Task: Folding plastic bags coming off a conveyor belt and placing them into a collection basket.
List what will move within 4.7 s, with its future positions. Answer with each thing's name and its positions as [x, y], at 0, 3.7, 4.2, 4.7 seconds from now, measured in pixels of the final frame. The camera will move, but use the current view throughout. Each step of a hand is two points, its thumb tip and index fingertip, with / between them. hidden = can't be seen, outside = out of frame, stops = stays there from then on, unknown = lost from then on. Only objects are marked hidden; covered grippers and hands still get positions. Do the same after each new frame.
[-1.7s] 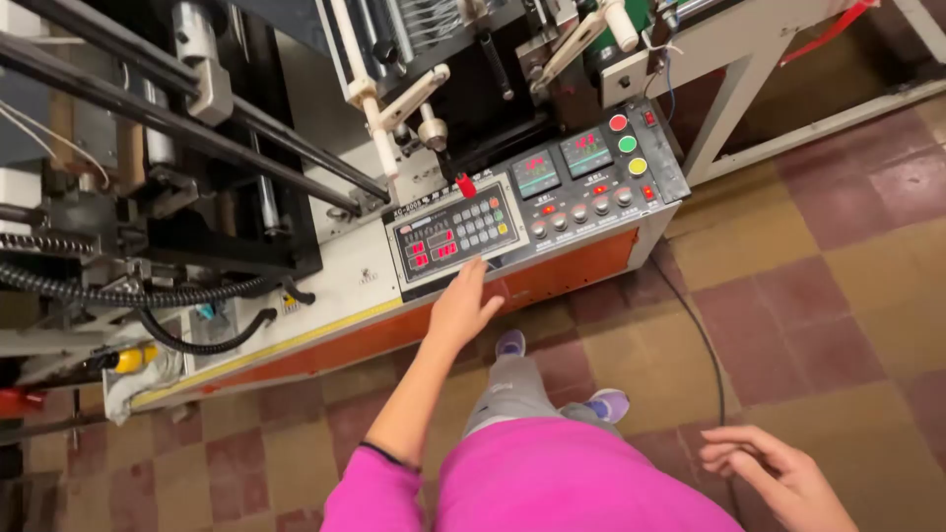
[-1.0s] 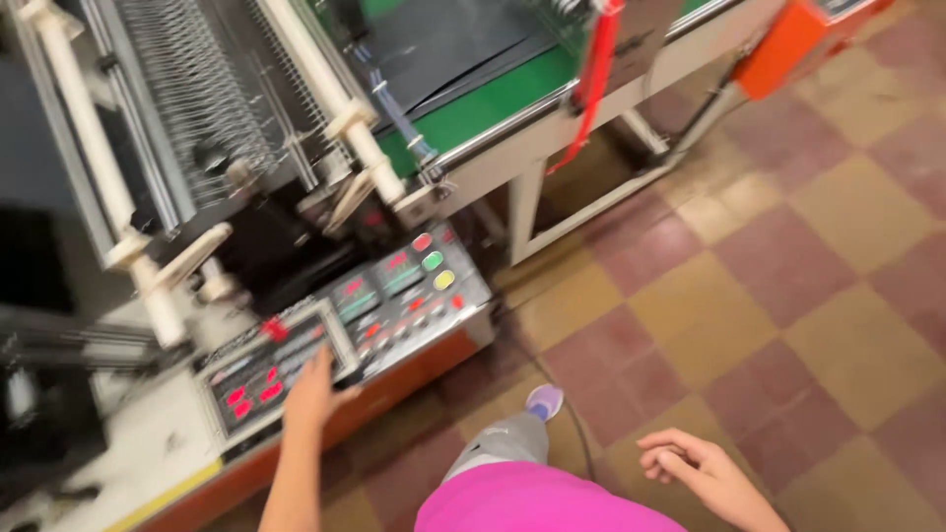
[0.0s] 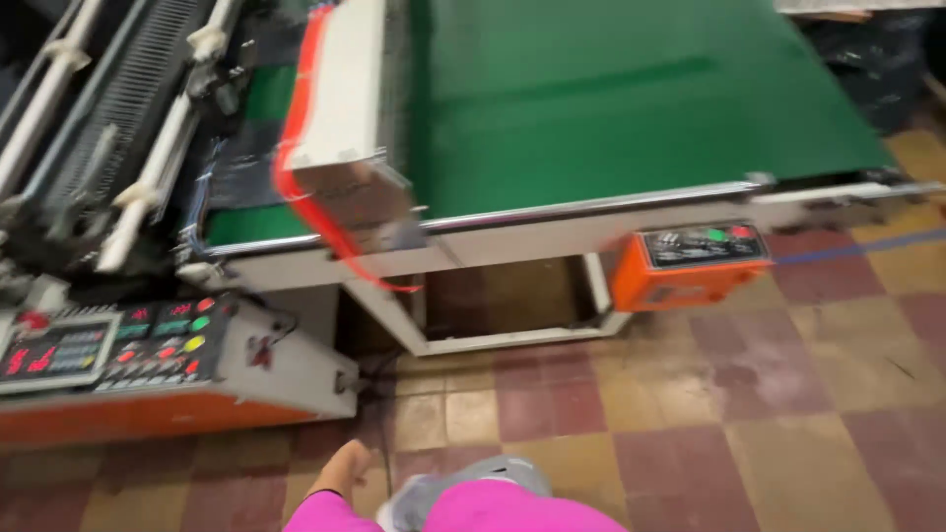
left hand: [370, 455]/[354, 450] [773, 124]/[776, 123] [736, 155]/[737, 155] [779, 106]/[775, 97]

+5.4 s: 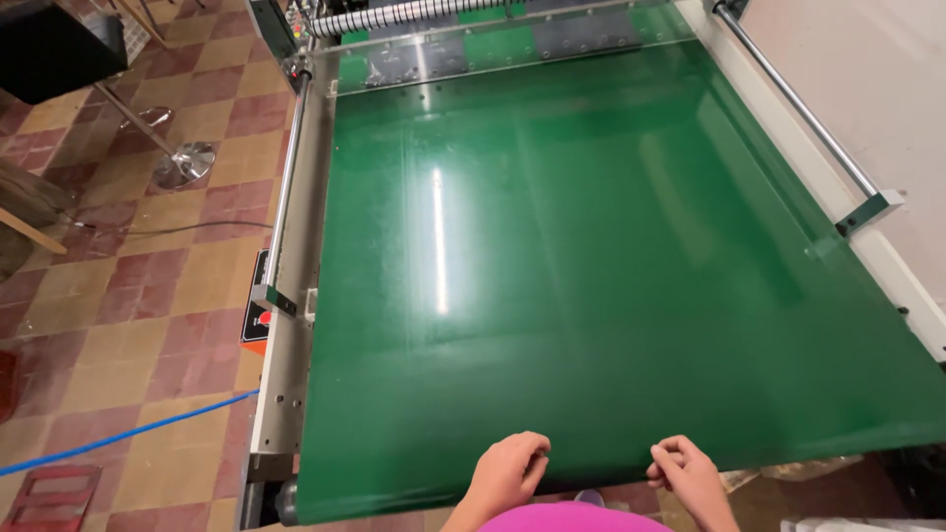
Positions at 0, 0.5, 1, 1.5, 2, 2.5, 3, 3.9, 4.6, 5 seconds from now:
black plastic bag stack: [585, 31] [585, 31] [585, 31] [585, 31] [585, 31] [711, 334] [667, 337] [674, 334] [700, 376] [662, 379]
left hand: [543, 459]/[544, 450] [561, 453]/[561, 446] [570, 466]/[571, 458] [619, 486]/[621, 437] [693, 477]/[700, 402] [711, 470]/[709, 463] [605, 266]/[604, 273] [629, 316]/[643, 311] [658, 369]/[655, 324] [607, 420]/[601, 358]
right hand: [658, 450]/[657, 454] [714, 434]/[715, 429] [734, 460]/[741, 459] [743, 464]/[741, 461] [783, 457]/[764, 452] [812, 527]/[849, 493] [739, 288]/[741, 279] [724, 289]/[728, 283] [653, 359]/[657, 325] [705, 371]/[740, 334]

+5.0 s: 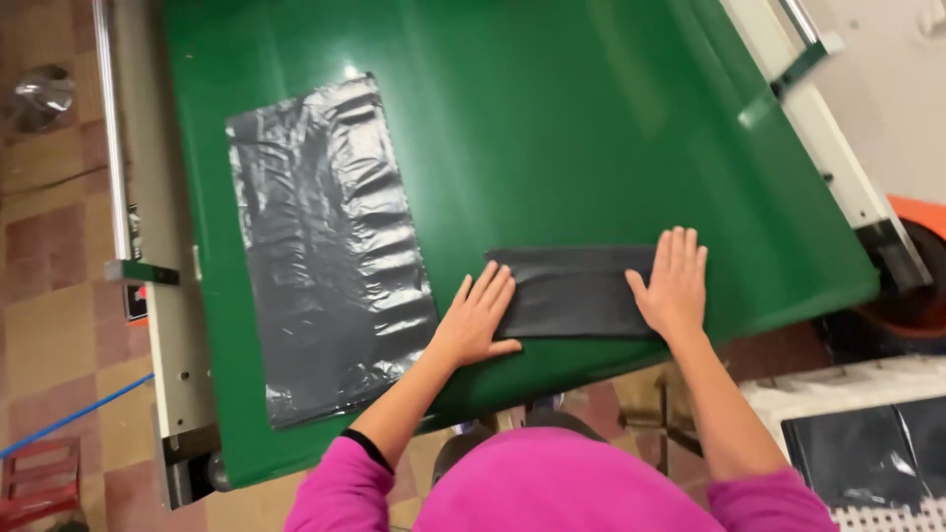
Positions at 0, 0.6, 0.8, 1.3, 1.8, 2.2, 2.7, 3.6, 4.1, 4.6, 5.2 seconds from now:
black plastic bag stack: [331, 248] [331, 248] [331, 248] [331, 248] [238, 294] [256, 288] [326, 216] [287, 249] [304, 281] [373, 290] [462, 281]
left hand: [521, 342]/[512, 279] [557, 263]/[554, 292] [562, 274]/[543, 272] [419, 415]/[377, 355] [381, 369]/[376, 352] [292, 418]/[290, 397] [264, 176]/[261, 174] [236, 249]/[293, 238] [299, 333]/[288, 312] [343, 261]/[359, 291] [431, 272]/[424, 264]
right hand: [620, 275]/[656, 231] [610, 330]/[600, 330] [632, 304]/[613, 306] [442, 354]/[432, 326] [399, 386]/[370, 339] [430, 371]/[414, 360] [389, 155]/[395, 139] [380, 250]/[368, 238] [373, 323]/[347, 293] [418, 308]/[412, 304] [509, 286]/[538, 267]

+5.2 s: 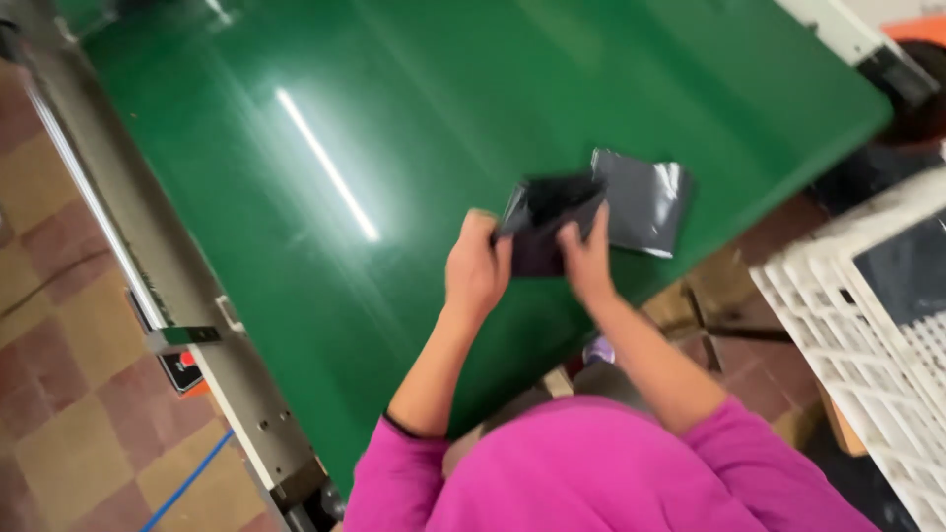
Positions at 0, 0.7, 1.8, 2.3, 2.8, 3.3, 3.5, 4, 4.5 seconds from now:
black plastic bag stack: [645, 202] [634, 230] outside hidden hidden hidden hidden hidden hidden
black plastic bag stack: [547, 225] [646, 196] outside outside stops
black plastic bag stack: hidden hidden hidden outside outside outside outside [650, 134] [607, 150]
left hand: [502, 233]/[491, 228] [618, 182]/[591, 170] [721, 283]/[714, 265] [664, 315]/[647, 297] [523, 375]/[499, 353] [618, 343]/[607, 276] [666, 302]/[680, 248] [691, 222]/[696, 208] [523, 102]/[516, 108]
right hand: [567, 228]/[591, 200] [665, 199]/[708, 154] outside [905, 243]/[936, 215] [687, 232]/[683, 232] [719, 228]/[713, 236] [734, 240]/[730, 242] [809, 229]/[836, 180] [652, 63]/[662, 46]

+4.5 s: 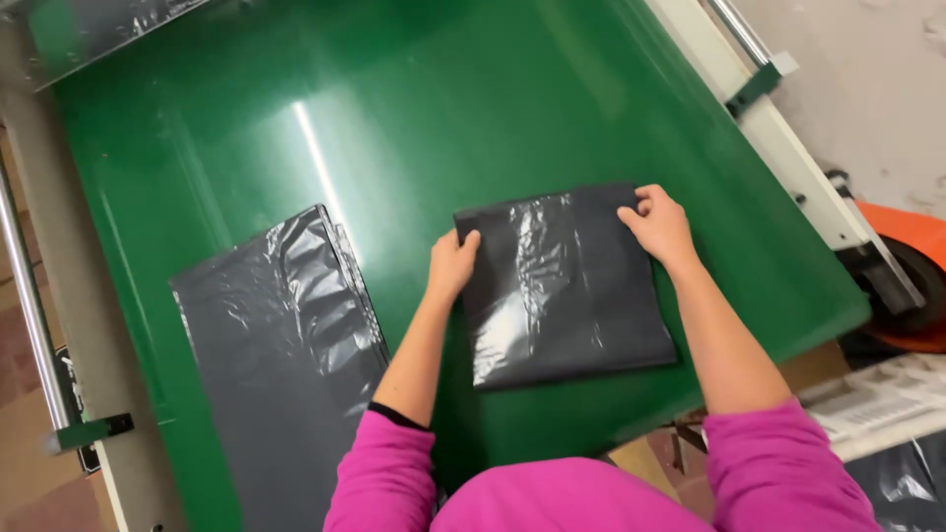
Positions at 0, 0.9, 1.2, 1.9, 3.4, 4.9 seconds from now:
black plastic bag stack: [565, 285] [559, 326] [560, 343] [602, 345] [593, 342] [593, 342]
black plastic bag stack: [281, 369] [281, 369] [281, 369] [281, 369] [289, 429] [331, 378]
left hand: [476, 232]/[472, 231] [444, 290]/[498, 287] [488, 369]/[461, 337] [565, 309]/[566, 331] outside [191, 404]/[254, 373]
right hand: [620, 212]/[635, 193] [628, 332]/[621, 324] [630, 373]/[622, 366] [616, 384]/[606, 372] outside [329, 343]/[320, 332]

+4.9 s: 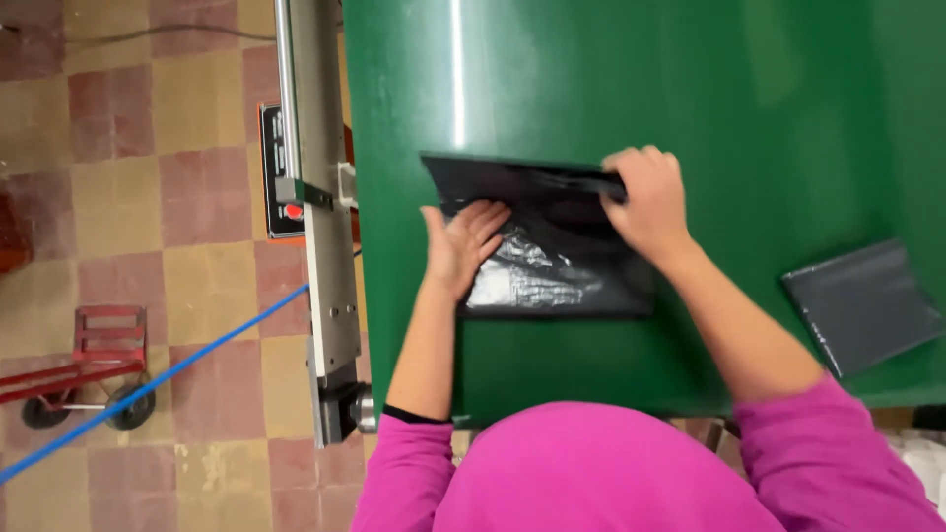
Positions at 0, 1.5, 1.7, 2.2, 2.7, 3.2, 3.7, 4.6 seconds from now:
black plastic bag stack: [863, 306] [863, 306] [863, 306] [863, 306] [864, 310] outside outside hidden
black plastic bag stack: [550, 236] [573, 291] [587, 276] [702, 308] [879, 289] outside outside hidden
left hand: [434, 205]/[489, 199] [534, 330]/[533, 334] [537, 256]/[538, 263] [702, 308]/[698, 295] [891, 262]/[868, 240] outside [902, 448]/[911, 422] [700, 390]/[673, 402]
right hand: [607, 195]/[609, 179] [553, 369]/[541, 344] [603, 318]/[595, 307] [723, 330]/[742, 318] [924, 311]/outside outside outside [882, 402]/[900, 377]

